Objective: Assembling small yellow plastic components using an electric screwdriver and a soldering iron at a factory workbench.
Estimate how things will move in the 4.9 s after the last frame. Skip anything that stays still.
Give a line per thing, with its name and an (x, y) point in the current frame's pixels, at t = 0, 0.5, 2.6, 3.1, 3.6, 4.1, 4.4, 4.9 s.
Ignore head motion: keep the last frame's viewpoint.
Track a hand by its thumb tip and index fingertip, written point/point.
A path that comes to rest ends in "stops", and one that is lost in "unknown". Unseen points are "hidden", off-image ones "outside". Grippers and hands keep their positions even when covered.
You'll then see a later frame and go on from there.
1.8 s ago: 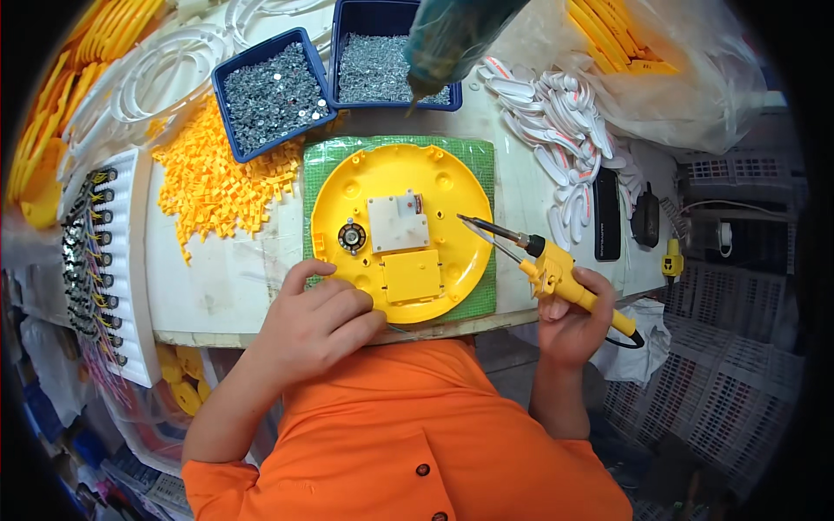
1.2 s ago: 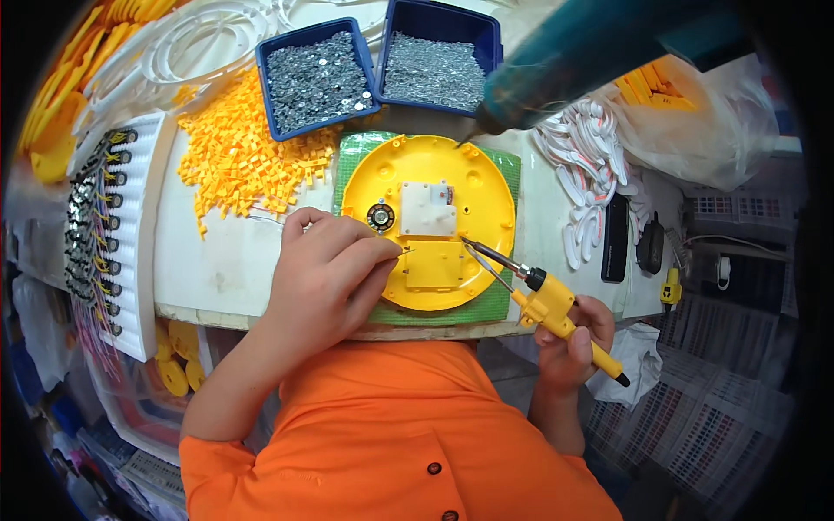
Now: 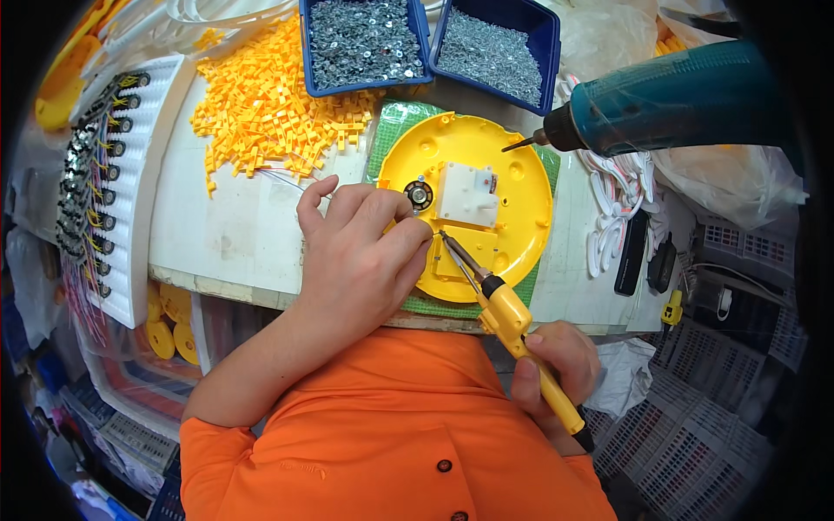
yellow soldering iron: (507, 317) (508, 316) (608, 260) (594, 248) (578, 235) (586, 305) (601, 253) (571, 223)
small green circuit board with wires: hidden hidden (361, 222) (361, 222) (361, 222) (361, 222) (349, 216) (343, 207)
left hand: (415, 243)/(418, 240) (415, 243)/(416, 243) (507, 463)/(563, 438) unknown
right hand: (511, 360)/(528, 337) (513, 360)/(532, 335) (611, 316)/(624, 289) unknown

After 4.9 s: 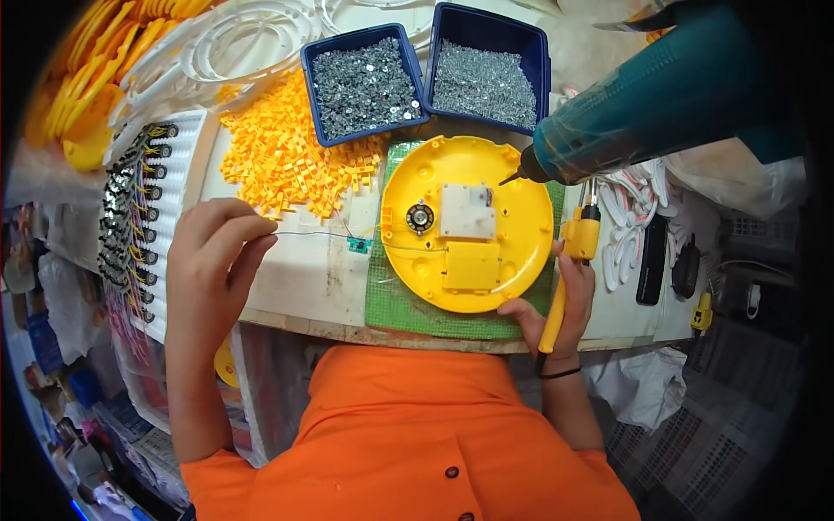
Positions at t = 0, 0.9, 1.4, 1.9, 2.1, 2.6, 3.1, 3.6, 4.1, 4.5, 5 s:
yellow soldering iron: (581, 238) (546, 347) (538, 347) (549, 346) (546, 347) (539, 347) (547, 348) (543, 349) (587, 332) (615, 271) (581, 200)
small green circuit board with wires: (358, 244) (363, 257) (361, 257) (358, 255) (358, 256) (360, 258) stops
left hand: (267, 239)/(266, 225) (473, 282)/(476, 273) (474, 276)/(475, 270) stops
right hand: (496, 309)/(563, 250) (546, 389)/(574, 351) (538, 388)/(567, 357) (548, 392)/(576, 355) (547, 391)/(575, 353) (541, 384)/(562, 360) (545, 394)/(574, 360) (544, 394)/(572, 360) (586, 382)/(615, 337) (603, 340)/(618, 281) (535, 250)/(574, 208)

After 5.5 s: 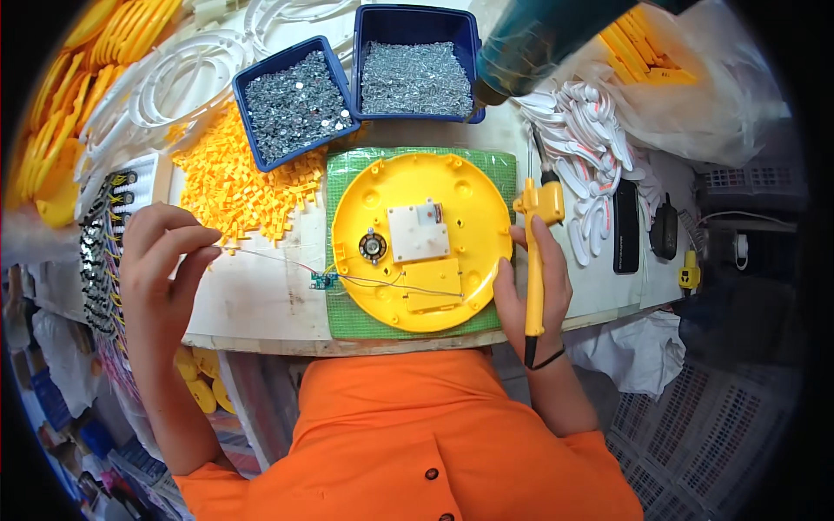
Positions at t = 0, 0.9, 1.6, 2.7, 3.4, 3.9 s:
yellow soldering iron: (540, 206) (543, 217) (536, 253) (505, 287) (529, 275) (534, 274)
left hand: (216, 251)/(206, 239) (456, 303)/(461, 288) (403, 241)/(399, 234) (403, 236)/(397, 231) (407, 239)/(397, 234) (395, 234)/(391, 227)
right hand: (505, 262)/(531, 216) (483, 294)/(527, 243) (533, 327)/(552, 263) (531, 328)/(535, 289) (560, 314)/(555, 275) (574, 308)/(557, 272)

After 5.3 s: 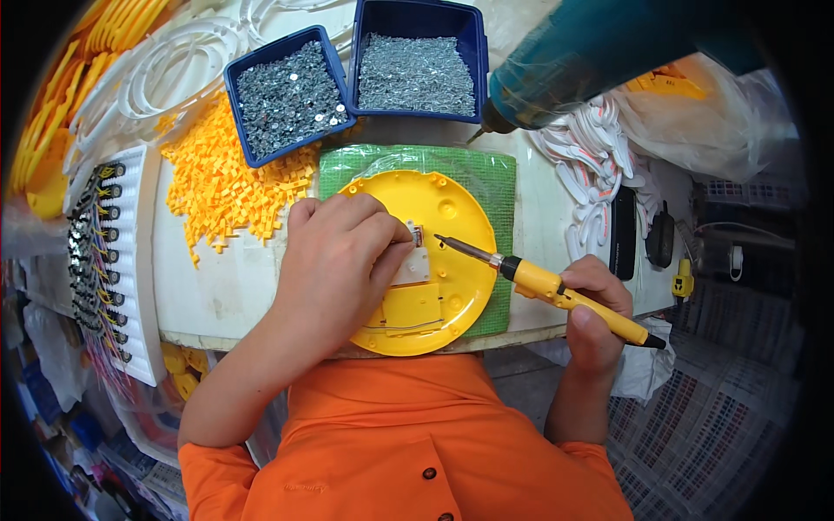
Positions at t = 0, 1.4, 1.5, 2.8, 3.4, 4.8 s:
yellow soldering iron: (541, 283) (701, 289) stops
small green circuit board with wires: hidden hidden hidden (327, 280) (334, 280) (345, 272)
left hand: (402, 248)/(396, 243) (291, 214)/(289, 201) (275, 207)/(272, 194) (302, 280)/(310, 277) (308, 286)/(304, 283) (319, 290)/(317, 274)
right hand: (574, 320)/(557, 279) (551, 256)/(556, 248) (517, 265)/(520, 258) (336, 293)/(308, 260) (346, 290)/(310, 258) (356, 284)/(340, 261)

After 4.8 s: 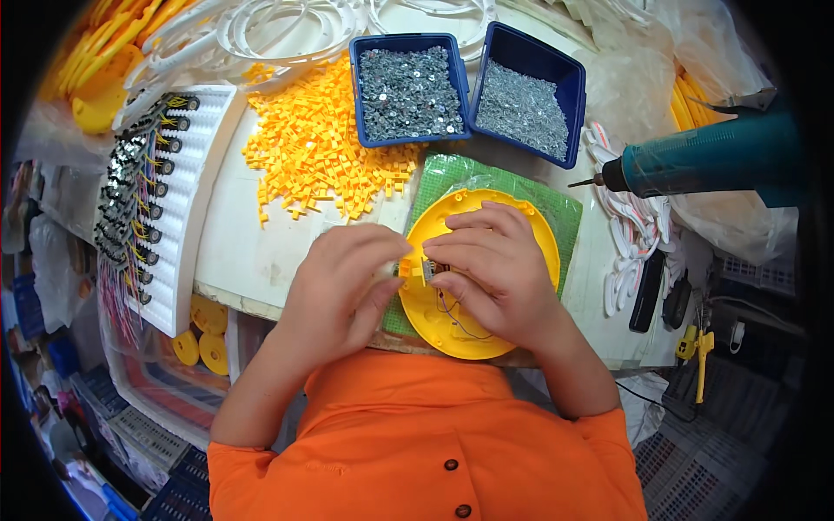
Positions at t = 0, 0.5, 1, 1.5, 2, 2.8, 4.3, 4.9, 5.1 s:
small green circuit board with wires: (429, 271) (404, 283) (416, 278) (412, 270) (412, 269) (411, 268) (411, 268) (411, 268) hidden
yellow cover disc with center hole: hidden hidden hidden hidden hidden hidden hidden (622, 368) (512, 298)
left hand: (399, 283)/(406, 268) (395, 282)/(393, 262) (397, 271)/(401, 259) (399, 270)/(400, 246) (398, 276)/(435, 271) (394, 263)/(422, 243) (399, 259)/(407, 228) (389, 261)/(402, 238) (360, 295)/(385, 211)
right hand: (437, 285)/(431, 260) (446, 305)/(450, 265) (429, 292)/(430, 265) (429, 287)/(428, 251) (487, 297)/(494, 254) (615, 163)/(622, 155) (713, 145)/(712, 142) (724, 411)/(697, 402) (553, 463)/(570, 410)

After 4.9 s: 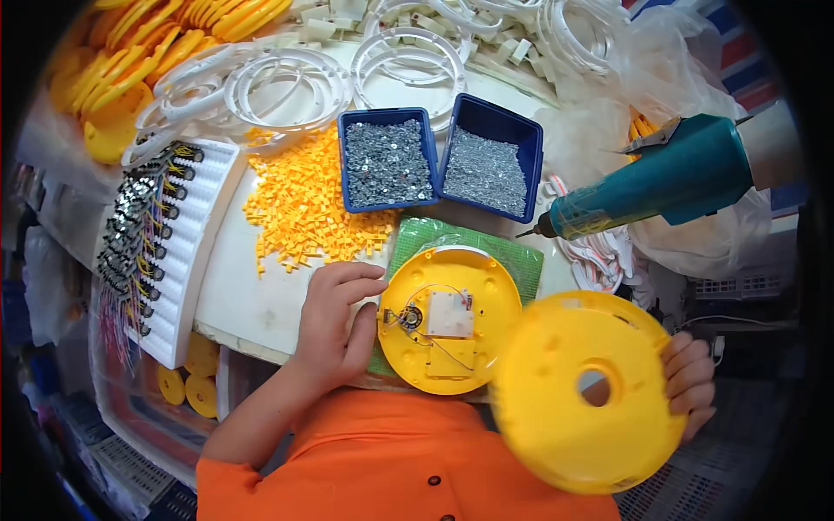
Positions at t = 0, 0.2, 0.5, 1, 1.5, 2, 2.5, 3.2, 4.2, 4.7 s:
yellow round base with white gearbox: (451, 319) hidden hidden hidden hidden hidden (483, 252) stops
yellow cover disc with center hole: (589, 391) (475, 333) (405, 301) (436, 299) (411, 299) (400, 290) (397, 324) (414, 356) (435, 252) (419, 320)
white plastic ring: (289, 89) (289, 89) (289, 89) (289, 89) (255, 49) (400, 287) (421, 332) (421, 371) (438, 254) (420, 321)
left hand: (372, 308)/(383, 288) (348, 334)/(368, 265) (321, 320)/(324, 256) (304, 210)/(312, 162) (212, 113)/(211, 100) (246, 350)/(234, 234) (305, 294)/(339, 256) (291, 286)/(374, 284) (301, 252)/(328, 212) (323, 281)/(347, 259)
right hand: (698, 412)/(668, 410) (523, 471)/(535, 425) (430, 428)/(464, 404) (515, 320)/(505, 268) (497, 299)/(468, 269) (481, 314)/(462, 277) (544, 352)/(528, 277) (493, 306)/(485, 279) (413, 393)/(417, 313) (523, 310)/(491, 279)

